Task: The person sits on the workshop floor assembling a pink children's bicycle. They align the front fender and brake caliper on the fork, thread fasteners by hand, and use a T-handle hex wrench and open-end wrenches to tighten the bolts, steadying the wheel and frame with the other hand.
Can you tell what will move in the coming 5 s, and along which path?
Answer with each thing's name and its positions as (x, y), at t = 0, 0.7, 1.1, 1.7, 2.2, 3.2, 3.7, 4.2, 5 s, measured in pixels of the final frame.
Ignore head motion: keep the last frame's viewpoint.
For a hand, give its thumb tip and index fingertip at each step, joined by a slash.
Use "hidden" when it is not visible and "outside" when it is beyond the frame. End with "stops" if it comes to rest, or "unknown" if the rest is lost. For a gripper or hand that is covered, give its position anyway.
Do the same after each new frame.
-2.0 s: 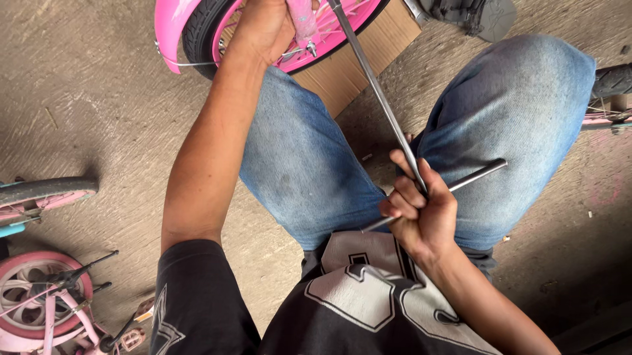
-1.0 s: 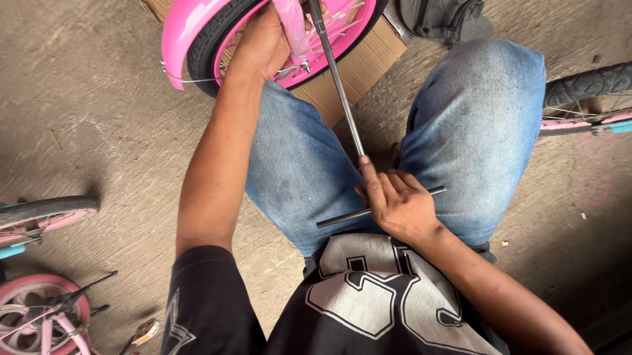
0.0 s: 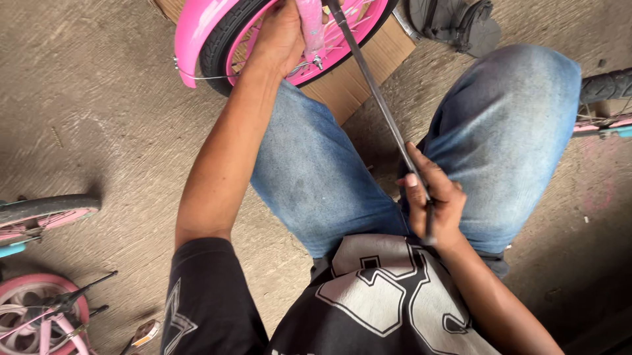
T-handle socket wrench: (388, 116) (390, 149) (383, 151) (384, 151) (384, 150) outside outside outside outside
pink children's bicycle: (294, 30) (278, 20) (280, 25) (276, 31) (280, 29) (239, 1) outside outside outside
left hand: outside (265, 5)/outside (312, 22)/(304, 16) (305, 12)/(299, 24) (306, 16)/(290, 17) (270, 33)/(231, 20) (209, 64)/(132, 43) (218, 32)/(118, 2) (275, 57)/(177, 60)
right hand: (406, 174)/(411, 146) (405, 202)/(394, 183) (399, 205)/(385, 183) (392, 201)/(381, 184) (392, 197)/(381, 183) (583, 137)/(554, 120) (413, 62)/(410, 38) (285, 69)/(292, 31) (294, 18)/outside

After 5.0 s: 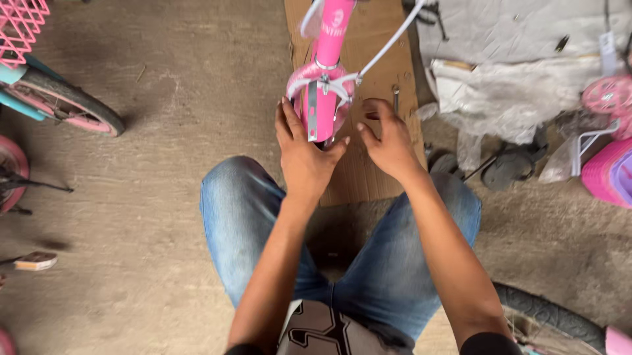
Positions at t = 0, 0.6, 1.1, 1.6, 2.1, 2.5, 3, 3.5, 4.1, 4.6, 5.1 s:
pink children's bicycle: (322, 74) (320, 75) (329, 76) (355, 58) (354, 63) (336, 98) (295, 118) (291, 103) (308, 78) (314, 74) (314, 71)
left hand: (334, 139)/(280, 102) (325, 138)/(285, 99) (332, 147)/(298, 103) (367, 140)/(323, 93) (373, 141)/(327, 90) (341, 156)/(315, 116) (284, 148)/(282, 125) (304, 123)/(274, 88) (310, 119)/(276, 92) (314, 113)/(280, 93) (317, 117)/(263, 77)
right hand: (360, 129)/(365, 110) (347, 116)/(345, 110) (345, 118)/(341, 114) (386, 110)/(382, 98) (392, 110)/(385, 101) (361, 130)/(357, 122) (309, 127)/(300, 115) (309, 124)/(300, 111) (326, 122)/(314, 109) (331, 118)/(321, 106) (344, 114)/(337, 100)

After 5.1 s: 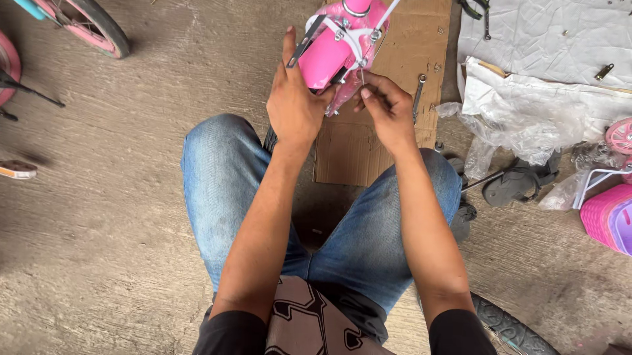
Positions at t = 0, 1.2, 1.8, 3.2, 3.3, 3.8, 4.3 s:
pink children's bicycle: (344, 37) (345, 35) (351, 31) (356, 21) stops
left hand: (335, 89)/(288, 31) (338, 87)/(294, 24) (355, 78)/(308, 7) (360, 75)/(309, 11) (360, 75)/(312, 13) (352, 66)/(321, 24) (355, 68)/(322, 25)
right hand: (364, 93)/(360, 76) (364, 92)/(362, 74) (370, 92)/(367, 75) (368, 82)/(364, 87) (369, 80)/(365, 84) (374, 67)/(368, 74) (382, 69)/(374, 72)

